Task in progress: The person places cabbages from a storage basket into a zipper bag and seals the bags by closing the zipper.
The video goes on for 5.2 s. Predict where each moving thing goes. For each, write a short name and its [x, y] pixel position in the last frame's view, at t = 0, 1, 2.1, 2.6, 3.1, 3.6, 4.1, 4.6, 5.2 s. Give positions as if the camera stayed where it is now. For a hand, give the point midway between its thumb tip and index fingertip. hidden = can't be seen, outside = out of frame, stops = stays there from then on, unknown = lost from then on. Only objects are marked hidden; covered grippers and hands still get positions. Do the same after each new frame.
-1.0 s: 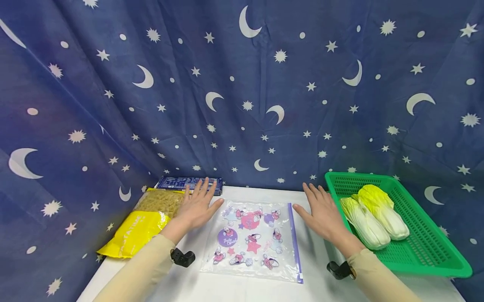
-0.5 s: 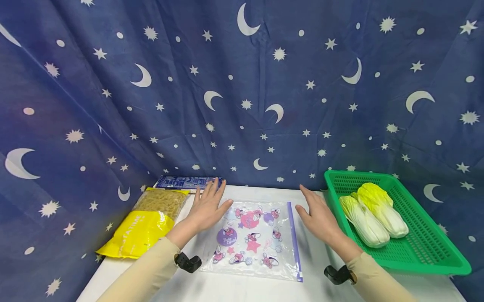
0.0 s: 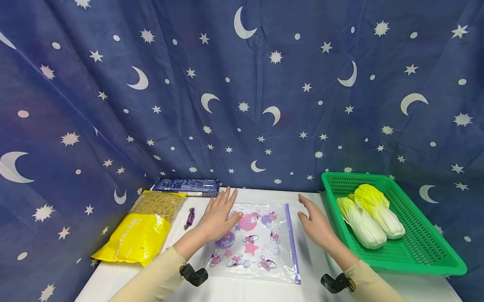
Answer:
clear zipper bag with purple cartoon print: [250, 240] [250, 240] [250, 240] [250, 240] [250, 239] [248, 238] [248, 238] [249, 237] [249, 230]
left hand: [238, 201] [269, 222] [290, 233] [287, 234] [277, 229] [277, 229] [275, 229] [276, 231] [268, 219]
right hand: [299, 202] [303, 222] [309, 230] [308, 230] [299, 225] [287, 221] [290, 223] [290, 227] [288, 222]

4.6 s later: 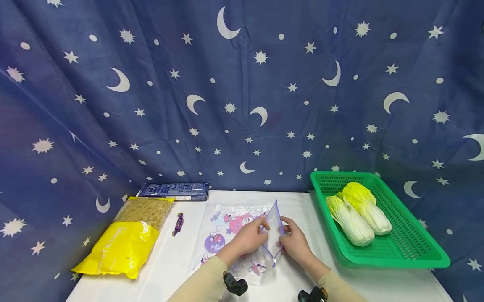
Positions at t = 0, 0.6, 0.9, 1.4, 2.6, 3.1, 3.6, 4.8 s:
clear zipper bag with purple cartoon print: [239, 240] [239, 233] [239, 232] [240, 229] [239, 226] [239, 226] [238, 225] [239, 230]
left hand: [267, 232] [258, 221] [254, 219] [244, 214] [246, 215] [240, 214] [239, 213] [246, 217]
right hand: [280, 228] [278, 223] [276, 221] [278, 217] [274, 213] [275, 212] [271, 211] [271, 209]

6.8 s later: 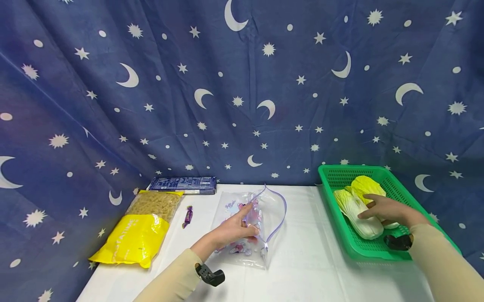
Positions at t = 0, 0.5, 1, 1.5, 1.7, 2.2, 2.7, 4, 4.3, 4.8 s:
napa cabbage with pale yellow-green leaves: [358, 215] [358, 215] [358, 214] [358, 214] [357, 214] [357, 214] [358, 212] [340, 177] [319, 182] [291, 195]
right hand: [360, 205] [359, 209] [359, 210] [358, 211] [358, 211] [356, 211] [357, 208] [350, 177] [326, 183] [299, 194]

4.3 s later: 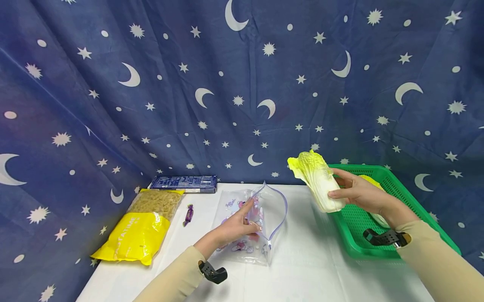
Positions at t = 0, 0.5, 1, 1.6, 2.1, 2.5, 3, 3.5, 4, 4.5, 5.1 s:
napa cabbage with pale yellow-green leaves: [318, 180] [291, 194] [285, 209] [285, 216] [286, 219] [288, 220] [287, 218] [283, 213] [280, 211] [277, 213] [276, 218]
left hand: [256, 212] [256, 211] [255, 210] [254, 211] [255, 211] [258, 212] [261, 214] [264, 214] [265, 215] [265, 214] [263, 211]
right hand: [325, 182] [299, 193] [288, 208] [288, 217] [287, 221] [288, 221] [283, 215] [278, 205] [278, 205] [276, 208] [273, 213]

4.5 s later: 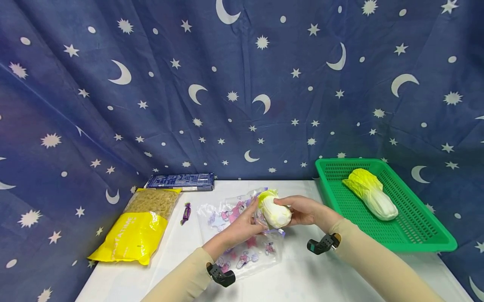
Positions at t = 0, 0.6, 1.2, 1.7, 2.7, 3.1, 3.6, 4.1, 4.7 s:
clear zipper bag with purple cartoon print: [240, 230] [236, 225] [235, 223] [233, 222] [231, 226] [232, 226] [234, 227] [231, 229] [237, 228]
napa cabbage with pale yellow-green leaves: [275, 210] [273, 215] [274, 216] [269, 208] [265, 209] [266, 211] [266, 217] stops
right hand: [273, 204] [270, 210] [270, 209] [272, 201] [270, 208] [271, 208] [270, 213] [266, 218] [263, 219]

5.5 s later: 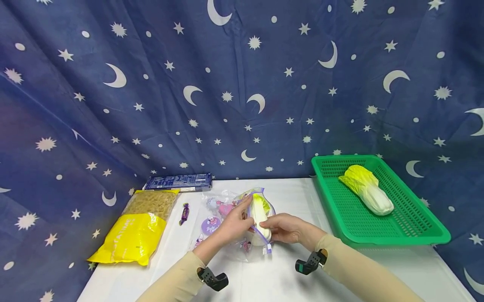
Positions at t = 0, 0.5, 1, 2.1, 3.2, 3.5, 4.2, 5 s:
clear zipper bag with purple cartoon print: [237, 224] [238, 223] [240, 221] [245, 206] [247, 187] [250, 185] [243, 192] [226, 202]
napa cabbage with pale yellow-green leaves: [260, 217] [260, 218] [259, 217] [253, 194] [248, 174] [248, 174] [241, 191] [223, 205]
left hand: [252, 208] [253, 208] [251, 205] [232, 183] [227, 156] [227, 150] [223, 150] [225, 161]
right hand: [259, 224] [258, 223] [273, 214] [272, 183] [264, 154] [264, 148] [261, 152] [258, 177]

